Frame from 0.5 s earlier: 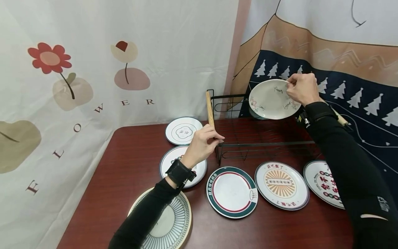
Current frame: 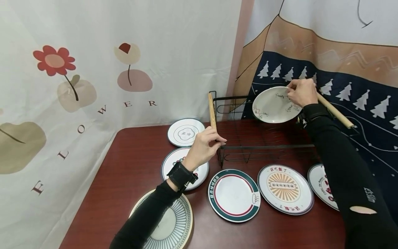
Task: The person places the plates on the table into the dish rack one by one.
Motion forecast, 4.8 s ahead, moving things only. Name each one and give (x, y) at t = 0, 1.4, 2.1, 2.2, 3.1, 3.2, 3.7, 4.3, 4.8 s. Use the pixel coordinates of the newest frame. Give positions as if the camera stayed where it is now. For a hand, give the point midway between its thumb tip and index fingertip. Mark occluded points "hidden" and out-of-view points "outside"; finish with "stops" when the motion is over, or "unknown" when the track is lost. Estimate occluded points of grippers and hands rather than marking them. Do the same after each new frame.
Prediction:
cream plate with cartoon and floral print: (277, 104) (275, 111) stops
right hand: (292, 88) (287, 95) (294, 99) (295, 99) (294, 99) (293, 99) (290, 92) (278, 89) (264, 103)

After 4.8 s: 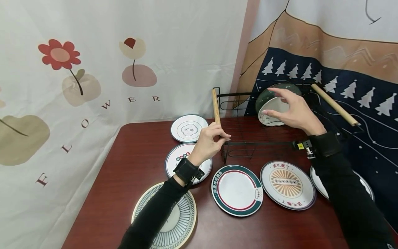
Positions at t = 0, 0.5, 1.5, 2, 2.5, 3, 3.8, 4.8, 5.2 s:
left hand: (231, 138) (231, 138) (231, 138) (222, 132) (189, 136) (167, 166) (159, 196) (157, 197) (157, 192)
right hand: (270, 100) (254, 123) (248, 145) stops

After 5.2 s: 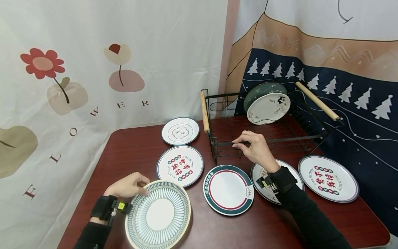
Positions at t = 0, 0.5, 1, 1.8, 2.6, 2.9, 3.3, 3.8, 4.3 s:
plate with blue radial stripes: (160, 214) (166, 195) (172, 180) (178, 157) (180, 142) (182, 134) (188, 128) (199, 122) (206, 122)
left hand: (149, 196) (150, 184) (153, 173) (154, 154) (155, 142) (156, 135) (162, 129) (172, 122) (180, 120)
right hand: (235, 145) (235, 145) (235, 146) (235, 145) (235, 143) (235, 133) (232, 120) (227, 116) (233, 120)

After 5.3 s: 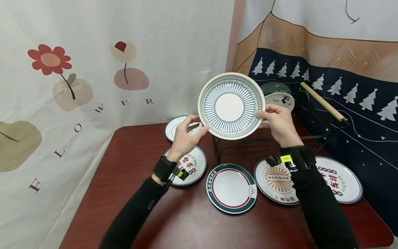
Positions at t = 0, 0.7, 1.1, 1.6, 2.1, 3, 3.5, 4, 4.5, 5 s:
plate with blue radial stripes: (231, 107) (257, 92) (269, 90) (277, 92) (278, 100) (278, 106) stops
left hand: (206, 123) (226, 130) (225, 136) stops
right hand: (256, 109) (285, 97) (300, 87) (306, 81) (300, 86) (295, 93) stops

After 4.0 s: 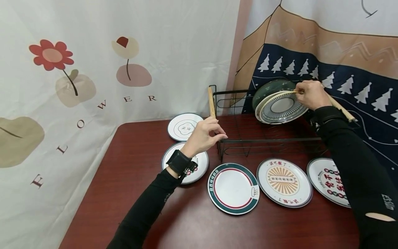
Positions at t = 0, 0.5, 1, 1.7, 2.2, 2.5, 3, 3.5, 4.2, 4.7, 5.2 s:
right hand: (302, 91) (300, 90) (303, 90) (305, 91) (309, 91) (308, 91) (310, 92) stops

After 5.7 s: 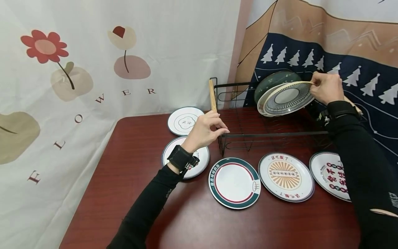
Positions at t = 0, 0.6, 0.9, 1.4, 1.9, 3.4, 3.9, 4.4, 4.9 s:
right hand: (318, 84) (320, 87) (321, 88) (322, 87) (321, 89) (255, 120) (250, 136) stops

